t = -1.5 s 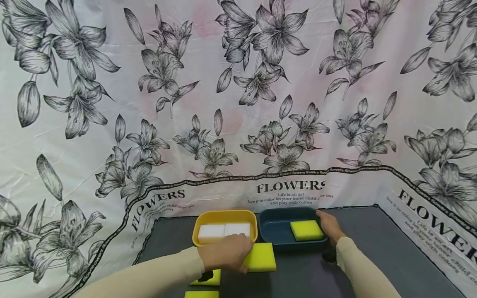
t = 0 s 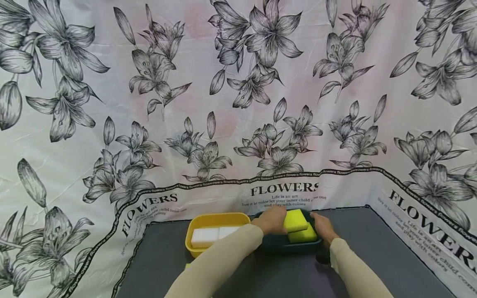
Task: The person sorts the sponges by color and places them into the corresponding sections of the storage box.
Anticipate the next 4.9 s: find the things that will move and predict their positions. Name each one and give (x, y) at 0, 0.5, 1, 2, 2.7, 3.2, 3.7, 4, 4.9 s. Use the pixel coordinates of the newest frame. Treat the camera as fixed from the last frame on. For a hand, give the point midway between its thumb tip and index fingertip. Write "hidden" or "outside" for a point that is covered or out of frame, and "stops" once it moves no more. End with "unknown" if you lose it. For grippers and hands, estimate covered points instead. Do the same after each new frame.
left hand: (289, 224) (296, 226) (299, 226) (285, 223) (266, 242) (241, 259) (207, 272) (199, 274) (192, 278)

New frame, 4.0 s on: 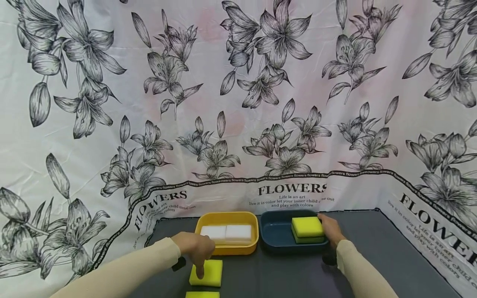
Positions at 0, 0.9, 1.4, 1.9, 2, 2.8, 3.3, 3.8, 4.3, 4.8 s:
yellow sponge: (206, 273) (207, 271) (208, 272) (212, 266) (216, 265) (260, 234) (273, 226) (280, 226) (285, 230) (284, 233)
left hand: (208, 268) (201, 272) (201, 274) (205, 265) (210, 263) (253, 235) (266, 227) (273, 227) (279, 231) (278, 233)

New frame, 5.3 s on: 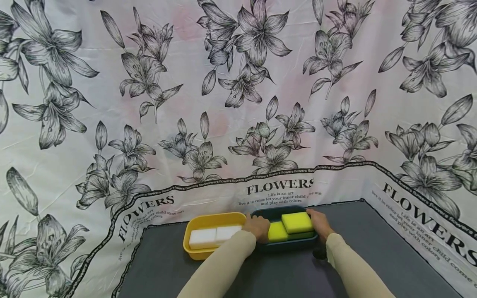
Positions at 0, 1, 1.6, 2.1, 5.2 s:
yellow sponge: outside outside outside outside (211, 292)
left hand: (269, 233) (266, 222) (257, 230) (246, 241) (205, 290)

